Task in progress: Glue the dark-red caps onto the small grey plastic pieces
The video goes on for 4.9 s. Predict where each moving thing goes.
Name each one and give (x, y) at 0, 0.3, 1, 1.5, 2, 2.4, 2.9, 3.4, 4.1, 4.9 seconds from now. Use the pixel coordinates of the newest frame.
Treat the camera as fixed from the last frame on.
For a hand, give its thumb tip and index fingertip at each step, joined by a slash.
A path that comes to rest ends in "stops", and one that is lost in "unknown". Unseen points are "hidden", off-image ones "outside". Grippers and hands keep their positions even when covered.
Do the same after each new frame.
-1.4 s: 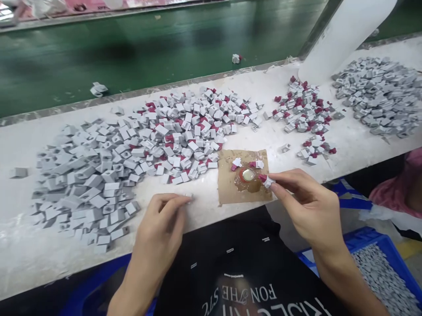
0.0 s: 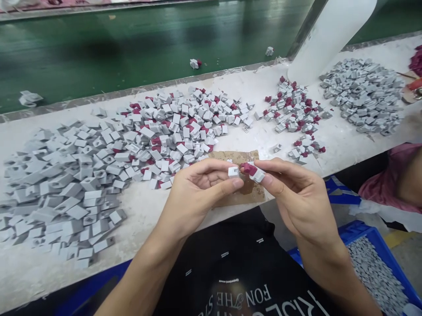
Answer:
grey piece with dark-red cap: (253, 172) (249, 178) (116, 63) (89, 56) stops
small grey plastic piece: (233, 172) (238, 176) (106, 60) (78, 61) stops
grey piece with dark-red cap: (195, 63) (195, 63) (195, 63) outside (246, 137) (256, 179) (246, 179) (245, 180) (255, 164) (101, 48)
small grey plastic piece: hidden hidden hidden hidden (72, 99) (188, 207) (180, 200) (204, 195) (239, 162) (124, 76)
left hand: (250, 181)/(239, 170) (251, 185)/(243, 176) (131, 80)/(124, 74) (116, 87)/(109, 79) (93, 110)/(94, 110) (189, 207)/(199, 204) (182, 204)/(188, 196) (208, 199)/(206, 195) (249, 166)/(249, 163) (145, 90)/(146, 84)
right hand: (256, 175)/(255, 165) (250, 179)/(247, 171) (191, 74)/(180, 65) (164, 67)/(162, 63) (249, 144)/(252, 138) (260, 181)/(259, 171) (253, 184)/(247, 176) (251, 186)/(245, 180) (258, 167)/(253, 158) (171, 71)/(156, 57)

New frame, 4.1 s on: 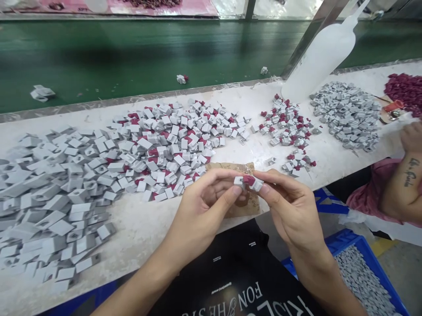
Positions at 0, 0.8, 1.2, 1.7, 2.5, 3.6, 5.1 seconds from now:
grey piece with dark-red cap: (253, 183) (149, 104) (160, 81) outside stops
small grey plastic piece: (239, 181) (148, 109) (160, 86) outside stops
grey piece with dark-red cap: (182, 79) (182, 79) (138, 28) (228, 96) (262, 189) (249, 196) (247, 193)
small grey plastic piece: hidden hidden hidden hidden hidden (175, 224) (239, 192)
left hand: (247, 184)/(247, 179) (147, 104)/(148, 98) (159, 87)/(154, 80) (160, 79)/(153, 72) (85, 182)/(88, 176) (174, 227)/(185, 214) (245, 194)/(245, 188)
right hand: (256, 184)/(251, 176) (174, 85)/(159, 72) (167, 71)/(162, 68) (234, 106)/(235, 106) (264, 194)/(264, 184) (255, 199)/(251, 192) (250, 194)/(246, 185)

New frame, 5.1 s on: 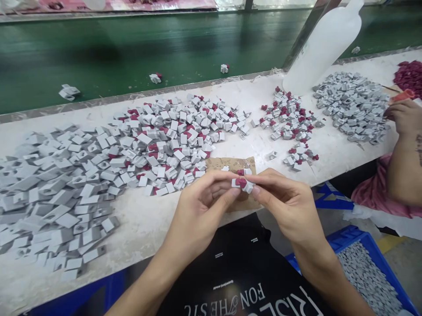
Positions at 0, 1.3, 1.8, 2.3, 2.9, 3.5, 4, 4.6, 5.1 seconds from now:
grey piece with dark-red cap: (245, 184) (103, 67) stops
small grey plastic piece: (235, 183) (81, 68) stops
grey piece with dark-red cap: (156, 78) hidden (260, 165) (236, 185) (245, 180) (231, 167) hidden (162, 54) (81, 23)
small grey plastic piece: hidden hidden outside (109, 168) (208, 179) (226, 167) hidden (154, 53) (67, 23)
grey piece with dark-red cap: (225, 68) (225, 68) (225, 68) (225, 68) (225, 68) (225, 68) (225, 68) (191, 30) (272, 173)
left hand: (243, 186)/(243, 181) (138, 88)/(131, 86) (67, 117)/(56, 119) (168, 181)/(167, 179) (224, 184)/(221, 176) (241, 173)/(242, 168) (91, 108)/(81, 102) (182, 57)/(176, 61) (92, 121)/(87, 116)

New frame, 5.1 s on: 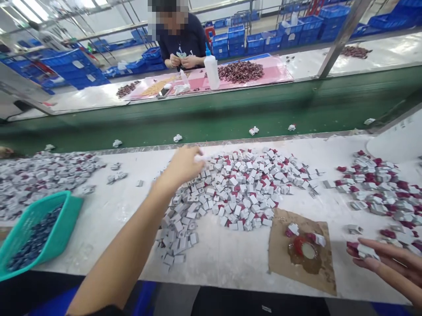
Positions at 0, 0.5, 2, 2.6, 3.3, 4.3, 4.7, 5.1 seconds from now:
grey piece with dark-red cap: (361, 250) hidden (337, 248) (336, 234) (235, 167) (255, 133) stops
small grey plastic piece: (199, 158) hidden (288, 240) (318, 226) (233, 171) (252, 135) stops
grey piece with dark-red cap: (291, 128) (291, 128) (291, 128) (291, 128) (291, 128) (322, 219) (336, 261) (349, 270)
left hand: (209, 159)/(205, 155) (185, 177)/(181, 176) (297, 253)/(295, 241) (336, 240)/(329, 230) (246, 174)/(242, 165) (235, 137)/(234, 135) (197, 173)/(191, 172) (222, 191)/(222, 190)

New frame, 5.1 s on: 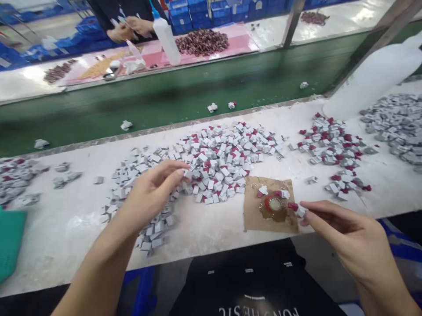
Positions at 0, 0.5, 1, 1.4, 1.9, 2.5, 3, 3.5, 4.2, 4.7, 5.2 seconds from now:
grey piece with dark-red cap: (297, 209) (290, 207) (293, 206) (301, 199) (282, 195) (178, 123) (223, 94) (212, 102) stops
small grey plastic piece: (186, 174) (225, 212) (230, 214) (277, 195) (271, 193) (174, 124) (220, 96) (209, 105) stops
grey piece with dark-red cap: (232, 104) (232, 104) (232, 104) (232, 104) (232, 104) (241, 97) (245, 93) (281, 116) (310, 183) (319, 196) (317, 205)
left hand: (184, 169)/(188, 169) (220, 223)/(223, 218) (227, 218)/(227, 211) (281, 195)/(279, 189) (273, 197)/(277, 193) (190, 141)/(188, 136) (227, 95)/(222, 96) (205, 119)/(200, 115) (174, 146)/(166, 147) (181, 145)/(169, 144) unknown
right hand: (300, 210)/(300, 205) (293, 211)/(289, 206) (295, 209)/(292, 205) (297, 194)/(290, 189) (278, 196)/(276, 190) (164, 108)/(172, 106) (234, 94)/(239, 89) (276, 118)/(276, 122) (305, 187)/(304, 176) (316, 198)/(312, 191) (325, 209)/(316, 205)

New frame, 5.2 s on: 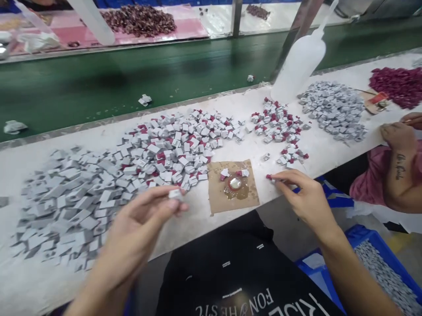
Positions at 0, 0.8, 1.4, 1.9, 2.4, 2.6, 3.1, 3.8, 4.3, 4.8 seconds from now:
grey piece with dark-red cap: (271, 178) (240, 184) (242, 175) (238, 164) (187, 100) (174, 81) (146, 79) stops
small grey plastic piece: hidden (212, 191) (234, 176) (231, 166) (184, 101) (170, 82) (141, 81) stops
grey piece with dark-red cap: (250, 78) (250, 78) (250, 78) (250, 78) (250, 78) (243, 90) (229, 116) (271, 174) (267, 178) (247, 184)
small grey plastic piece: hidden hidden hidden hidden hidden hidden hidden (90, 183) (183, 204) (186, 207)
right hand: (277, 180)/(271, 179) (249, 188)/(242, 186) (247, 181)/(244, 174) (240, 172)/(239, 165) (211, 112)/(208, 106) (205, 85)/(199, 77) (217, 115)/(218, 113) (264, 174)/(267, 168) (269, 179)/(266, 175) (254, 187)/(245, 185)

